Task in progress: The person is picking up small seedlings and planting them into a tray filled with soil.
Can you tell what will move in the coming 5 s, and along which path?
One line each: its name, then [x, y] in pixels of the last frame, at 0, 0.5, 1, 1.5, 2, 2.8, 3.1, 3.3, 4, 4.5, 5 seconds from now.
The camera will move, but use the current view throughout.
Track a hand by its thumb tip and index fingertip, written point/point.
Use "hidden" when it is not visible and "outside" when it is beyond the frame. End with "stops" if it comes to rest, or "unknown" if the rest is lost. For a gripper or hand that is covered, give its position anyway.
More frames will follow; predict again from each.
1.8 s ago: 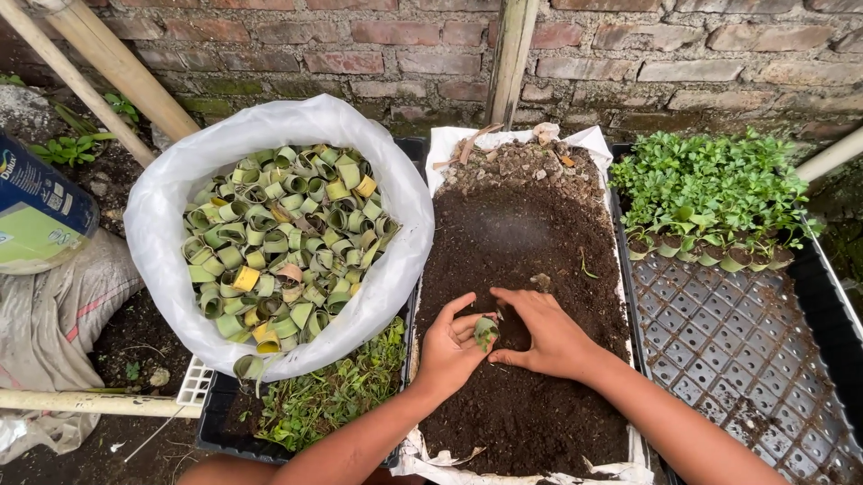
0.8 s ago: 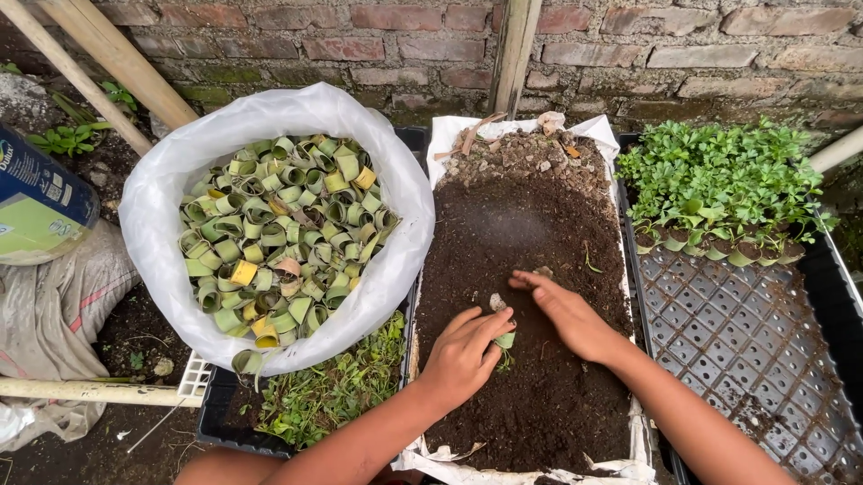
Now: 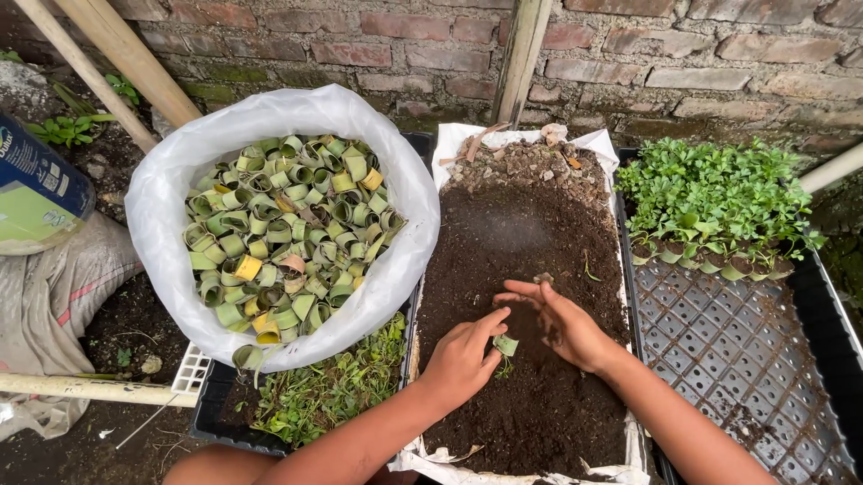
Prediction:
rolled leaf pot with a small seedling: [506, 346] [504, 344] [499, 340] [500, 336] [498, 336] [494, 331] [498, 331] [501, 330] [493, 332] [489, 329] [488, 327]
left hand: [497, 352]/[505, 311] [496, 351]/[504, 310] [492, 348]/[493, 302] [493, 345]/[489, 304] [493, 347]/[491, 316] [499, 344]/[502, 313] [500, 327]/[508, 317] [499, 327]/[504, 316] [502, 331]/[503, 319] [488, 319]/[504, 313] [503, 333]/[500, 324]
right hand: [541, 287]/[502, 288] [529, 305]/[518, 287] [519, 324]/[512, 281] [513, 337]/[514, 281] [514, 342]/[507, 288] [517, 321]/[502, 295] [554, 286]/[528, 292] [560, 276]/[529, 278] [532, 351]/[524, 331] [526, 328]/[502, 300] [511, 372]/[512, 331]

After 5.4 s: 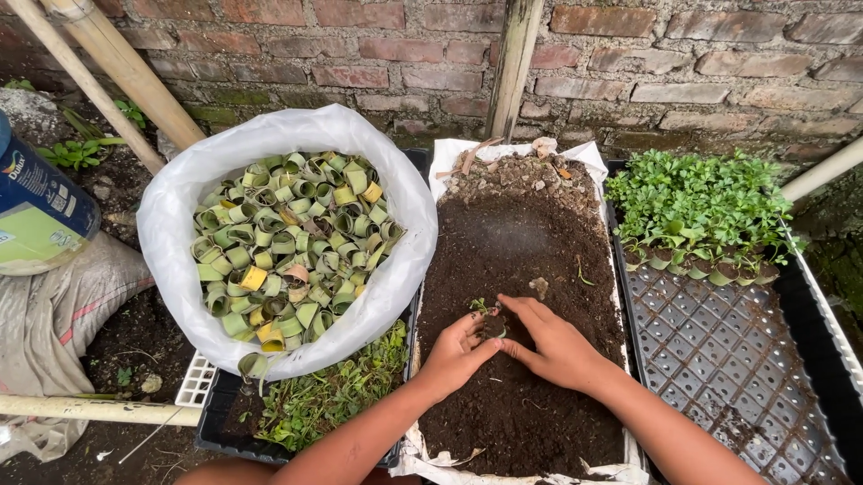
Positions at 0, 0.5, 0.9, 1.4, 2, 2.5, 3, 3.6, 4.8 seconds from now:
rolled leaf pot with a small seedling: [489, 327] [481, 324] [478, 324] [478, 322] [474, 326] [477, 325] [478, 330] [490, 338] [673, 282]
left hand: [500, 340]/[500, 313] [492, 338]/[489, 313] [491, 339]/[487, 312] [489, 338]/[484, 312] [484, 339]/[477, 307] [486, 339]/[479, 305] [488, 346]/[481, 313] [499, 347]/[498, 315] [514, 370]/[522, 353]
right hand: [501, 345]/[498, 296] [502, 348]/[488, 301] [504, 349]/[477, 310] [496, 348]/[489, 296] [494, 361]/[480, 307] [490, 359]/[489, 302] [493, 352]/[488, 305] [493, 356]/[500, 297] [649, 287]/[687, 258]

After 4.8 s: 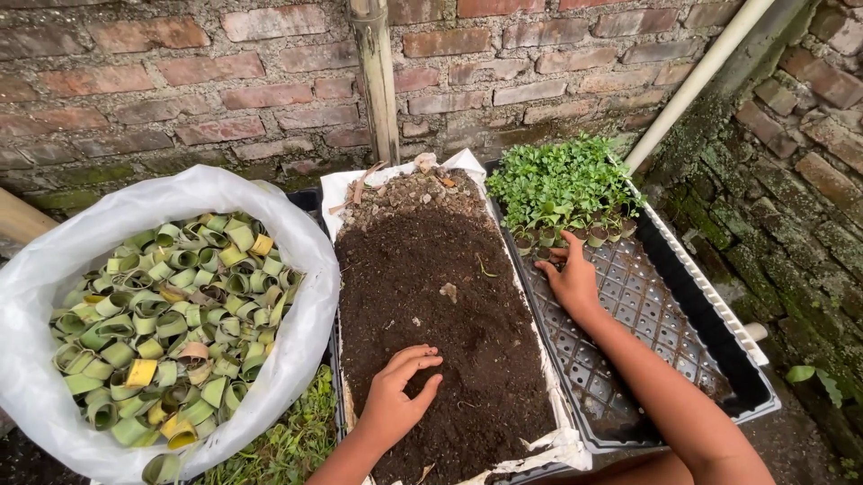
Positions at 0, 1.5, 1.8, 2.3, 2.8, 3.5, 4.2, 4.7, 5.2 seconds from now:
rolled leaf pot with a small seedling: [557, 256] [537, 253] stops
rolled green leaf pot: hidden hidden hidden hidden [177, 341] [339, 367] [431, 348] [434, 348] [429, 340]
left hand: [439, 379]/[442, 360] [172, 347]/[140, 328] [141, 352]/[128, 316] [206, 318]/[177, 287] [225, 323]/[200, 284] [352, 368]/[348, 335] [435, 351]/[439, 334] [439, 354]/[436, 328] [429, 345]/[430, 316]
right hand: [540, 266]/[562, 232] [447, 370]/[426, 330] [447, 372]/[427, 333] [448, 372]/[428, 333] [448, 369]/[429, 331] [391, 421]/[379, 394] [437, 312]/[414, 292] [436, 282]/[434, 273] [431, 297]/[424, 290]

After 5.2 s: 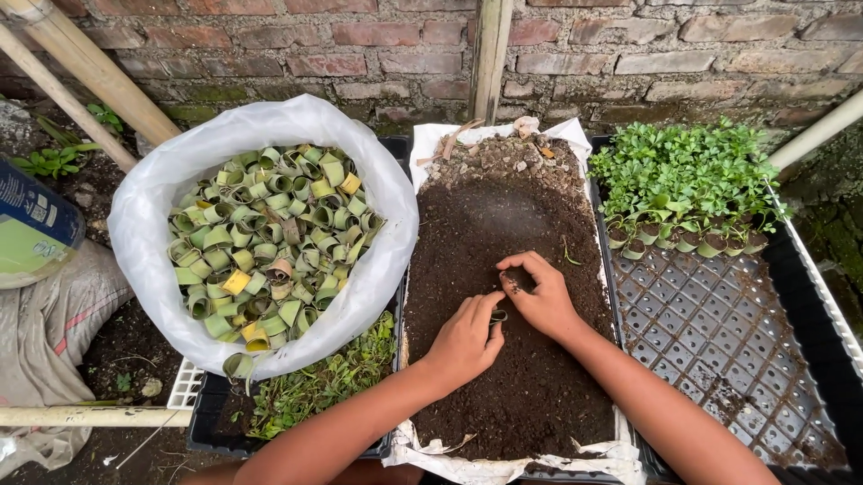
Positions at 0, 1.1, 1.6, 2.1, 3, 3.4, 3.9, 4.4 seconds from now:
rolled green leaf pot: [496, 318] [487, 318] [477, 313] [478, 313] [480, 310] [481, 315] stops
left hand: [495, 323]/[502, 294] [491, 323]/[497, 293] [484, 316]/[481, 281] [486, 320]/[480, 275] [485, 321]/[474, 277] [486, 326]/[481, 280] [487, 327]/[483, 291] [480, 331]/[484, 301]
right hand: [506, 274]/[501, 265] [518, 254]/[503, 252] [510, 292]/[492, 275] [510, 304]/[490, 285] [498, 292]/[480, 286] [503, 300]/[491, 287] [530, 257]/[515, 279] [506, 271]/[504, 287]

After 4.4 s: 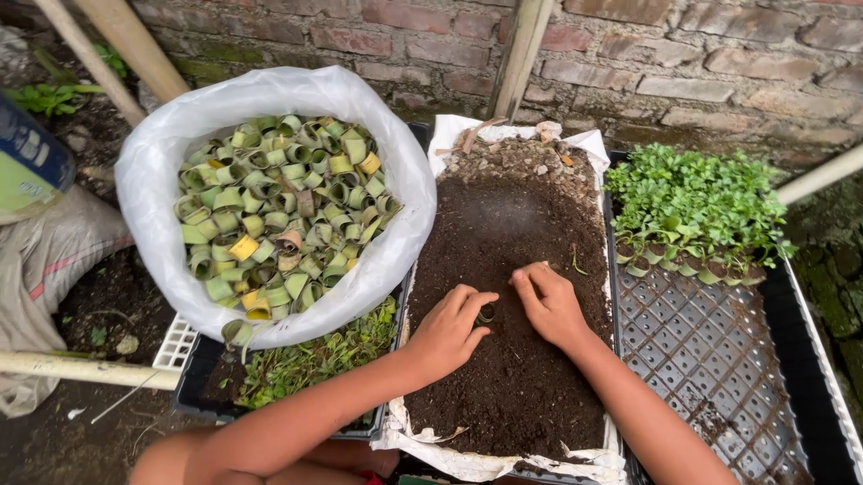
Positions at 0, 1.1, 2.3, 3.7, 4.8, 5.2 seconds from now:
small green seedling: hidden hidden hidden hidden [380, 339] [405, 347]
left hand: [487, 326]/[495, 297] [345, 344]/[358, 333] [346, 325]/[347, 304] [348, 325]/[356, 296] [380, 343]/[378, 290] [412, 329]/[406, 283]
right hand: [520, 270]/[515, 285] [509, 308]/[498, 303] [510, 298]/[500, 299] [508, 297]/[501, 298] [511, 298]/[500, 298] [497, 326]/[495, 316]

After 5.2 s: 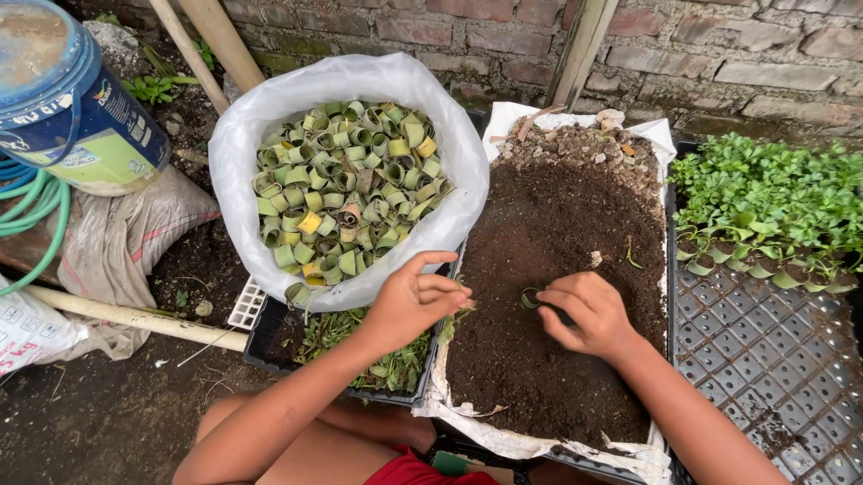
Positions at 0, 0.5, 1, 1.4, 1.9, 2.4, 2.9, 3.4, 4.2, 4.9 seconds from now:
small green seedling: [452, 318] [531, 306] [530, 295] [549, 286] [546, 279] [539, 270] [514, 266] [517, 280] stops
thin pale seedling sprig: hidden hidden [508, 299] [494, 291] [458, 303] hidden hidden hidden hidden hidden
left hand: [459, 301]/[455, 259] [509, 291]/[502, 258] [492, 294]/[494, 268] [473, 282]/[478, 264] [439, 302]/[442, 296] [544, 275]/[558, 287] [524, 266]/[525, 257] [525, 278]/[528, 259] [518, 281]/[527, 249] [518, 277]/[522, 248]
right hand: [543, 308]/[542, 299] [536, 301]/[530, 294] [544, 288]/[542, 275] [551, 278]/[548, 273] [565, 266]/[565, 260] [551, 286]/[555, 283] [545, 289]/[550, 268] [558, 266]/[556, 264] [610, 234]/[606, 257] [557, 312]/[557, 284]

